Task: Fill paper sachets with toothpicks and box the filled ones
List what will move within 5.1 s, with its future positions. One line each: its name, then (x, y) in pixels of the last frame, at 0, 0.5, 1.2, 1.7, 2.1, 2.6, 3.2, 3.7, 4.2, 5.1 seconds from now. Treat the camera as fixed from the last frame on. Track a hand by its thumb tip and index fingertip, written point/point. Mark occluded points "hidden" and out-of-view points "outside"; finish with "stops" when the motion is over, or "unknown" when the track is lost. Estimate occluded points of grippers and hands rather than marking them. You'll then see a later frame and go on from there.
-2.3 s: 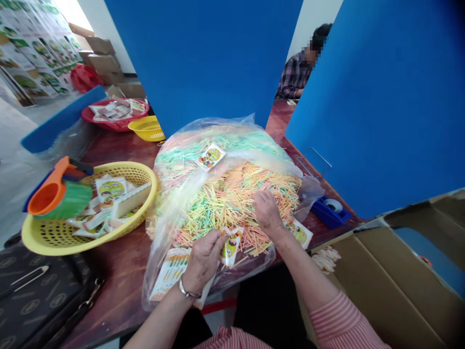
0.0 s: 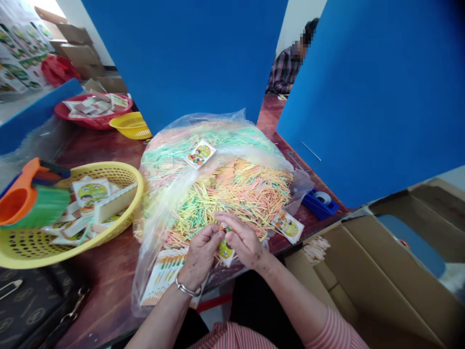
printed paper sachet: (226, 250) (290, 237) (288, 228) stops
printed paper sachet: hidden hidden (192, 268) (193, 269) (189, 270) (181, 264) (195, 255) (203, 248) (217, 244) (216, 249)
bunch of colored toothpicks: hidden hidden hidden hidden hidden hidden hidden (231, 180) (244, 185) (227, 202)
left hand: (225, 234)/(227, 237) (240, 238)/(237, 230) (194, 270)/(188, 259) (184, 263)/(188, 254) (182, 261)/(186, 251) (177, 257)/(180, 252) (194, 245)/(191, 248) (200, 243)/(202, 247) (215, 236)/(217, 241) (218, 237)/(217, 245)
right hand: (230, 234)/(223, 214) (276, 225)/(270, 220) (248, 201)/(248, 200) (244, 202)/(242, 199) (247, 202)/(242, 200) (230, 190)/(229, 192) (223, 198)/(221, 198) (231, 184)/(228, 189) (243, 182)/(242, 182) (224, 204)/(221, 203)

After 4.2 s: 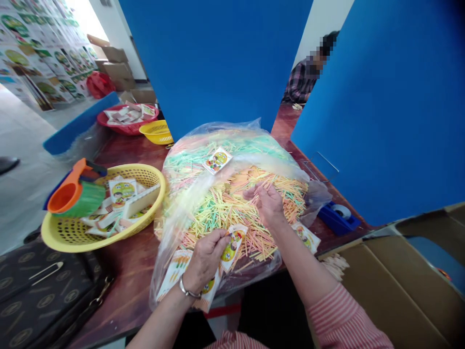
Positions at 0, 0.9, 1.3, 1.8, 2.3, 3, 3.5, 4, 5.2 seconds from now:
printed paper sachet: (232, 247) (231, 250) (231, 244) (244, 240) (239, 240) (264, 239) (305, 236) stops
printed paper sachet: (208, 287) (208, 287) (208, 287) (208, 287) (208, 287) (208, 287) (202, 266) (202, 267) (222, 246)
bunch of colored toothpicks: (259, 191) (244, 206) (246, 213) hidden hidden hidden hidden hidden hidden
left hand: (229, 239)/(231, 244) (232, 240)/(231, 248) (231, 237)/(231, 242) (235, 234)/(235, 231) (231, 233)/(234, 232) (246, 244)/(247, 239) (203, 266)/(197, 260) (200, 264)/(195, 254) (223, 242)/(220, 245)
right hand: (258, 188)/(257, 188) (241, 208)/(238, 207) (242, 214)/(238, 214) (235, 218)/(223, 217) (256, 203)/(259, 185) (257, 244)/(253, 236) (281, 213)/(275, 206) (239, 194)/(237, 194) (241, 191)/(239, 194)

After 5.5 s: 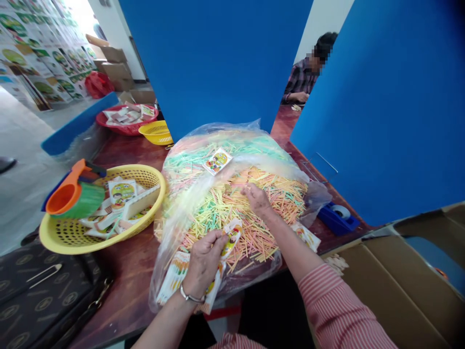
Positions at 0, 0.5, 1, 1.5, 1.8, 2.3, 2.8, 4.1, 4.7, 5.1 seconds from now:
printed paper sachet: (230, 239) (237, 243) (235, 249) (232, 252) (234, 253) (238, 253) (239, 251) (300, 241) (309, 236) (309, 236)
printed paper sachet: (211, 286) (211, 286) (211, 286) (211, 286) (211, 286) (211, 286) (211, 286) (211, 286) (205, 274) (205, 272)
bunch of colored toothpicks: (246, 188) (254, 205) (242, 218) (242, 222) (245, 221) (256, 215) (249, 221) hidden hidden hidden
left hand: (227, 239)/(228, 243) (233, 239)/(232, 249) (233, 239)/(232, 246) (234, 242)/(234, 251) (235, 244)/(234, 252) (238, 246)/(234, 255) (237, 244)/(235, 249) (218, 259)/(217, 255) (205, 269)/(201, 260) (198, 264)/(200, 263)
right hand: (246, 189)/(242, 190) (263, 196)/(259, 197) (246, 210)/(241, 213) (250, 209)/(245, 213) (254, 208)/(249, 210) (261, 206)/(255, 209) (255, 212)/(250, 215) (298, 237)/(295, 228) (243, 196)/(237, 195) (243, 197)/(238, 197)

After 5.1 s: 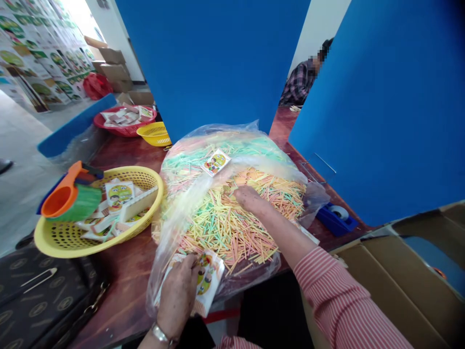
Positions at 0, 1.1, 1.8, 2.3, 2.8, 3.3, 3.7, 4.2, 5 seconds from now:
printed paper sachet: (203, 274) (218, 246) (231, 242) (235, 243) (235, 244) (232, 242) (235, 240) (236, 242) (296, 239)
bunch of colored toothpicks: hidden hidden (252, 187) (250, 201) (247, 209) (237, 213) hidden hidden hidden
left hand: (196, 266)/(198, 266) (214, 241)/(213, 247) (225, 236)/(229, 240) (231, 235)/(228, 243) (231, 236)/(231, 243) (229, 233)/(228, 236) (230, 234)/(231, 236) (232, 236)/(232, 237) (251, 251)/(251, 249)
right hand: (241, 198)/(237, 198) (242, 203)/(240, 206) (252, 186)/(248, 190) (255, 193)/(253, 194) (253, 202)/(249, 203) (238, 216)/(237, 197) (247, 210)/(230, 208) (240, 221)/(234, 203) (294, 241)/(287, 240)

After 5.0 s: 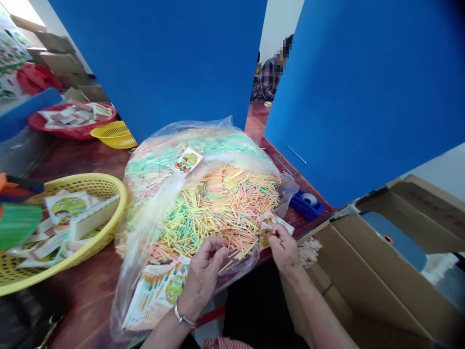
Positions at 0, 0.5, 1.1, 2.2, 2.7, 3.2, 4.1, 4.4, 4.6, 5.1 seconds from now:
printed paper sachet: (175, 285) (173, 283) (173, 281) (174, 258) (190, 251) (189, 253) (197, 240) (257, 237) (254, 240) (242, 242)
bunch of colored toothpicks: hidden hidden hidden (219, 184) (211, 208) (203, 215) hidden hidden hidden hidden
left hand: (225, 249)/(226, 247) (175, 282)/(172, 273) (169, 274)/(171, 277) (179, 253)/(182, 257) (199, 242)/(201, 246) (198, 244)/(198, 253) (208, 236)/(210, 235) (180, 272)/(180, 270) (178, 288)/(171, 279) (171, 275)/(177, 264)
right hand: (268, 232)/(262, 232) (246, 201)/(240, 196) (211, 193)/(211, 193) (217, 184)/(216, 191) (212, 204)/(206, 205) (198, 216)/(194, 220) (212, 234)/(207, 229) (260, 229)/(256, 226) (256, 225)/(257, 211) (218, 198)/(216, 198)

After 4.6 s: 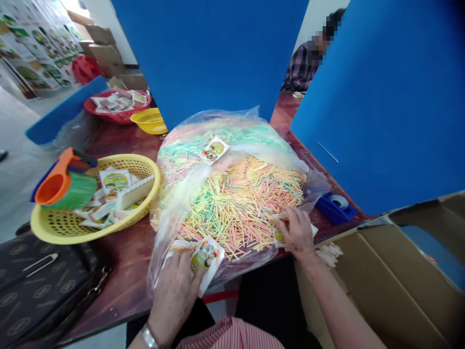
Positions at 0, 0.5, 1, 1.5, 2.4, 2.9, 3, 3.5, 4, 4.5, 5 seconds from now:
printed paper sachet: (202, 261) (202, 259) (196, 252) (209, 243) (224, 234) (225, 227) (225, 226) (272, 231) (291, 231) (299, 220) (299, 220)
printed paper sachet: hidden hidden (201, 268) (201, 268) (201, 268) (201, 268) (201, 268) (201, 268) (201, 268) (206, 260) (198, 257)
left hand: (203, 264)/(196, 256) (196, 252)/(201, 243) (192, 248)/(197, 250) (209, 238)/(207, 244) (222, 226)/(221, 234) (222, 223)/(223, 221) (223, 223)/(223, 222) (234, 238)/(235, 239) (200, 256)/(199, 251) (202, 254)/(202, 252) (195, 250)/(198, 246)
right hand: (279, 220)/(281, 206) (241, 189)/(239, 188) (238, 188)/(234, 188) (239, 183)/(238, 188) (242, 192)/(237, 190) (233, 204)/(232, 183) (230, 210)/(219, 198) (271, 227)/(270, 229) (280, 216)/(278, 207) (241, 191)/(238, 191) (240, 190)/(240, 193)

